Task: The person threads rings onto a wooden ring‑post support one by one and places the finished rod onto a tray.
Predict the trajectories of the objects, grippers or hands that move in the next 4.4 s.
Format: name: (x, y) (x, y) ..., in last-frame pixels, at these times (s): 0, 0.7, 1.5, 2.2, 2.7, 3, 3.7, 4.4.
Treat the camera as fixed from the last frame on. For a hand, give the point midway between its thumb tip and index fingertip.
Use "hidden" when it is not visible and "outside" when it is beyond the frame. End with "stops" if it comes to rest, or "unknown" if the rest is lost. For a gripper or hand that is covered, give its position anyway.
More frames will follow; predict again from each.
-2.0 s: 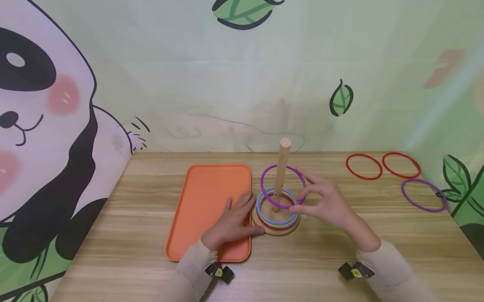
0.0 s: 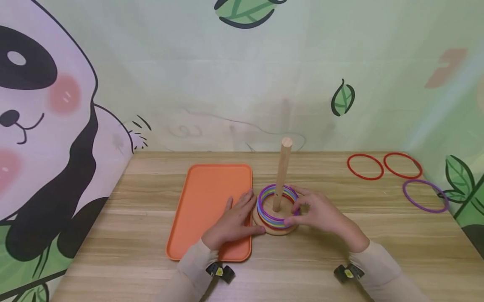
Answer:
red plastic ring: (365, 167) (365, 167) (365, 167) (358, 171) (353, 178) (346, 181) (331, 186) (322, 179)
right hand: (283, 214) (280, 209) (328, 171) (344, 181) (340, 187) (335, 191) (324, 195) (318, 190)

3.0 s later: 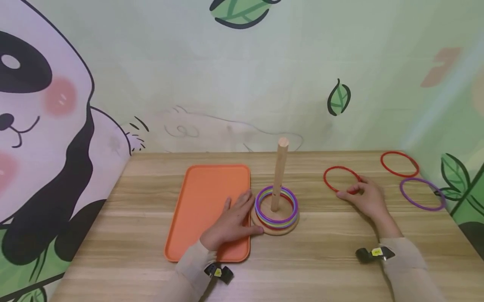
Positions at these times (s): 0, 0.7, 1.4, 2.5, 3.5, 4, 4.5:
red plastic ring: (343, 180) (328, 186) (318, 178) (313, 162) (317, 133) (307, 133) (294, 145)
right hand: (333, 190) (321, 194) (316, 189) (315, 177) (316, 151) (309, 152) (298, 161)

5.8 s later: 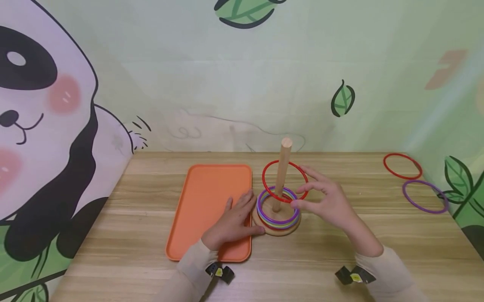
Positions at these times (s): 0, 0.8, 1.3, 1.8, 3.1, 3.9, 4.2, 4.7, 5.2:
red plastic ring: (285, 181) (284, 189) (281, 196) (279, 202) stops
right hand: (287, 195) (285, 201) (283, 205) (282, 210) (383, 182) (407, 203) (406, 206) (411, 203) (406, 201)

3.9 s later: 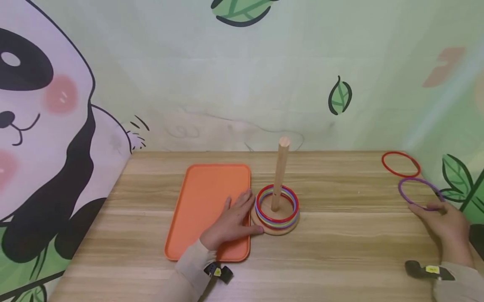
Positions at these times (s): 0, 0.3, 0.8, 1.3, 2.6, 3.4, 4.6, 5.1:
purple plastic ring: (421, 194) (422, 197) (430, 193) (424, 189) (389, 163) (358, 145) (330, 133) (310, 136)
right hand: (405, 201) (405, 204) (410, 201) (404, 199) (377, 177) (354, 163) (332, 154) (317, 158)

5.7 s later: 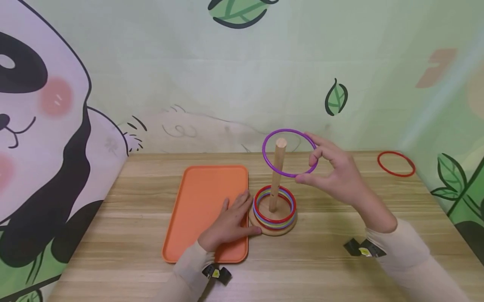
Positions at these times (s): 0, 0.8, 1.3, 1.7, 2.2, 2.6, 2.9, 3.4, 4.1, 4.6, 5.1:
purple plastic ring: (290, 153) (283, 170) (281, 181) (279, 190) (277, 196) (276, 198) (275, 201) stops
right hand: (299, 173) (291, 188) (288, 198) (286, 205) (282, 210) (280, 211) (279, 212) (286, 193) (356, 166) (379, 167) (374, 175)

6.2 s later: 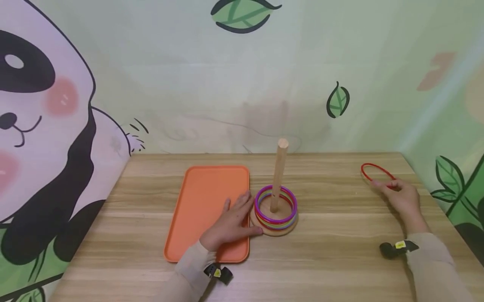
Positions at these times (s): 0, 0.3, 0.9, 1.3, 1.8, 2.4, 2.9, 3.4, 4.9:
red plastic ring: (379, 175) (377, 171) (367, 161) (361, 155) (351, 148) (338, 138) (323, 136) (303, 143) (281, 183)
right hand: (365, 183) (364, 179) (357, 170) (353, 166) (349, 162) (340, 155) (328, 154) (312, 160) (284, 196)

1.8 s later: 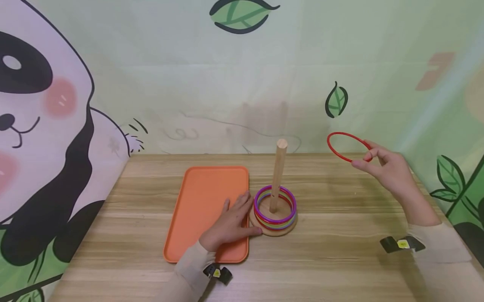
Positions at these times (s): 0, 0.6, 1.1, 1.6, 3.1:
red plastic ring: (350, 148) (337, 137) (321, 135) (301, 141) (280, 183)
right hand: (348, 162) (339, 155) (326, 154) (310, 160) (283, 196)

